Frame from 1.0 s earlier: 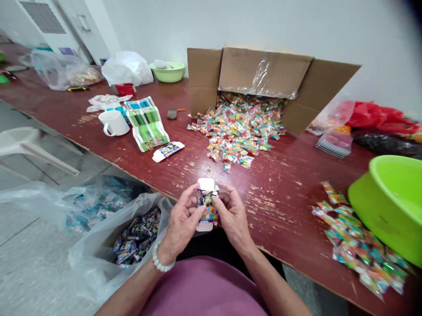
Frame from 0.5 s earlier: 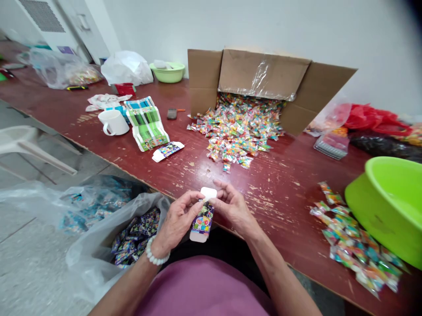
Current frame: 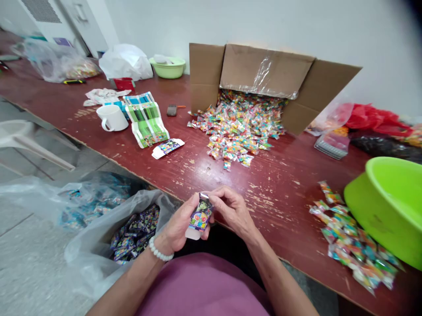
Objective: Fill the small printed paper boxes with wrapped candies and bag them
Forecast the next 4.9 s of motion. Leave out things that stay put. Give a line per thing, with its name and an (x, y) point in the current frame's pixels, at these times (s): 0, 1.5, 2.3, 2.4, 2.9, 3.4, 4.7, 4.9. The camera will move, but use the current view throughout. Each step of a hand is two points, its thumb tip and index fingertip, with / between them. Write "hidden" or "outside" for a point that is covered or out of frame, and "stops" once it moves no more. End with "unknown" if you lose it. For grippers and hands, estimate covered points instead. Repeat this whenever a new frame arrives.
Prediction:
small printed paper box: (200, 216) (189, 187) (207, 206) (203, 205) (205, 212) (204, 211) hidden hidden
left hand: (199, 194)/(212, 203) (190, 181)/(183, 172) (215, 211)/(216, 196) (211, 202)/(214, 195) (207, 193)/(213, 198) (202, 188)/(216, 196) (170, 151)/(161, 144) (171, 150)/(163, 146)
right hand: (210, 199)/(210, 201) (228, 171)/(224, 169) (216, 190)/(210, 190) (220, 187)/(213, 185) (212, 196)/(210, 197) (209, 195)/(212, 199) (220, 188)/(216, 188) (220, 186)/(215, 187)

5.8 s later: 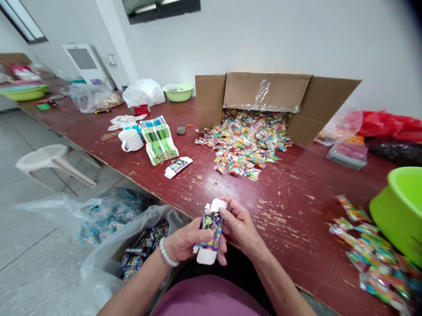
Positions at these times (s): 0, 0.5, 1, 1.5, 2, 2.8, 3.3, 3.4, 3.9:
small printed paper box: (210, 232) (210, 217) (214, 216) (215, 227) (211, 229) (210, 229) (208, 219) (205, 216) (213, 212)
wrapped candy: (253, 174) (253, 174) (253, 174) (253, 174) (253, 174) (253, 174) (253, 175) (250, 174) (233, 205)
left hand: (214, 233)/(226, 233) (225, 222)/(220, 227) (218, 217)/(206, 196) (215, 213)/(215, 209) (210, 205)/(223, 213) (211, 204)/(219, 200) (213, 214)/(209, 208) (209, 209)/(204, 203) (214, 217)/(212, 203)
right hand: (221, 207)/(217, 202) (217, 211)/(211, 216) (221, 207)/(224, 196) (222, 208)/(223, 205) (221, 210)/(221, 214) (216, 213)/(213, 216) (251, 177)/(252, 174) (256, 176)/(253, 176) (237, 201)/(238, 203)

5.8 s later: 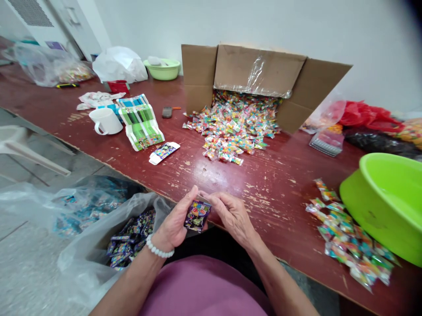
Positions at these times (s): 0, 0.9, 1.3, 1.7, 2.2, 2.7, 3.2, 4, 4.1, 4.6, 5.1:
small printed paper box: (197, 216) (200, 214) (199, 214) (197, 215) (196, 213) (195, 215) (192, 216) (175, 202) (168, 205) hidden hidden
left hand: (198, 189)/(207, 198) (202, 191)/(210, 207) (205, 197)/(209, 202) (198, 190)/(207, 204) (199, 193)/(209, 206) (200, 194)/(208, 205) (198, 198)/(204, 200) (167, 184)/(183, 187) (164, 187)/(174, 188) (124, 193)/(121, 187) (171, 156)/(160, 149)
right hand: (209, 201)/(204, 207) (208, 198)/(208, 202) (209, 199)/(203, 197) (206, 200)/(202, 204) (202, 202)/(201, 201) (203, 202)/(201, 204) (200, 206)/(197, 206) (231, 188)/(230, 187) (233, 187)/(233, 187) (228, 192)/(227, 192) (226, 193)/(225, 194)

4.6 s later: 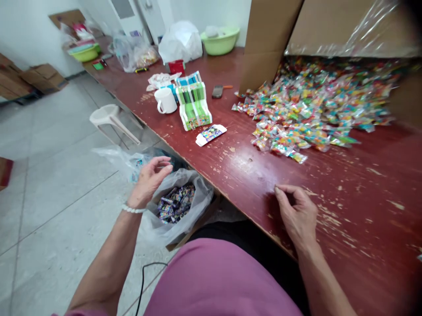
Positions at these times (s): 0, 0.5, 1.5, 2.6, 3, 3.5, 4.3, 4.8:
small printed paper box: (211, 134) (210, 130) (257, 196) (260, 206) (261, 215) (256, 218) (257, 216) (256, 223)
left hand: (174, 166)/(172, 159) (215, 137)/(206, 128) (256, 207)/(252, 186) (260, 206)/(250, 181) (258, 205)/(257, 192) (257, 200)/(255, 191) (256, 194)/(260, 206) (260, 217)/(262, 215)
right hand: (278, 191)/(276, 190) (276, 190)/(272, 191) (276, 188)/(271, 183) (269, 194)/(269, 184) (269, 196)/(264, 196) (269, 200)/(268, 200) (269, 198)/(266, 202) (298, 153)/(296, 151)

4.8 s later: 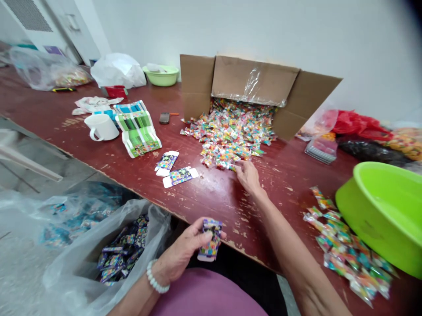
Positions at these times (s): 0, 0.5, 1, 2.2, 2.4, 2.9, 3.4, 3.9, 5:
small printed paper box: (210, 240) (196, 225) (203, 217) (206, 232) (207, 232) (205, 238) stops
wrapped candy: (235, 168) (239, 176) (224, 216) (220, 225) (220, 227) hidden hidden hidden hidden
left hand: (213, 233)/(216, 229) (194, 218)/(191, 208) (200, 217)/(191, 209) (212, 245)/(216, 226) (214, 245)/(217, 228) (210, 218)/(221, 228) (211, 218)/(216, 220) (209, 212)/(215, 214) (211, 213)/(215, 233)
right hand: (234, 168)/(233, 167) (240, 176)/(244, 181) (226, 213)/(226, 214) (228, 215)/(226, 214) (226, 220)/(221, 220) (219, 221)/(217, 216) (212, 221)/(211, 217) (210, 225)/(209, 225) (212, 221)/(210, 225)

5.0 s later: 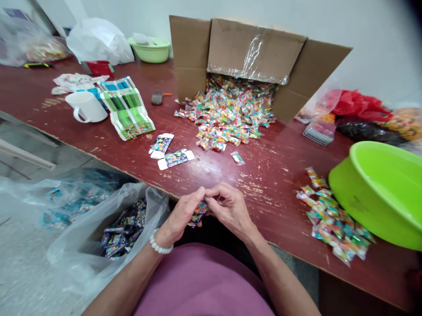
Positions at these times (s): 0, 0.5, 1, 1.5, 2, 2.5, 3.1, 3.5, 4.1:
small printed paper box: (198, 212) (192, 211) (116, 205) hidden hidden hidden hidden hidden hidden
small printed paper box: (176, 158) (176, 158) (176, 158) (176, 158) (175, 160) (187, 187) (188, 209) (191, 211) (197, 212)
left hand: (205, 190)/(209, 210) (199, 188)/(204, 188) (116, 190)/(123, 191) (87, 202)/(95, 205) (179, 167)/(174, 155) (187, 187)/(183, 186) (208, 218)/(200, 225) (202, 219)/(209, 226) (213, 223)/(203, 233)
right hand: (206, 198)/(204, 202) (195, 208)/(194, 198) (216, 190)/(215, 186) (216, 193)/(215, 189) (214, 194)/(212, 192) (210, 187)/(211, 181) (199, 195)/(196, 187) (202, 195)/(203, 185) (202, 214)/(205, 213)

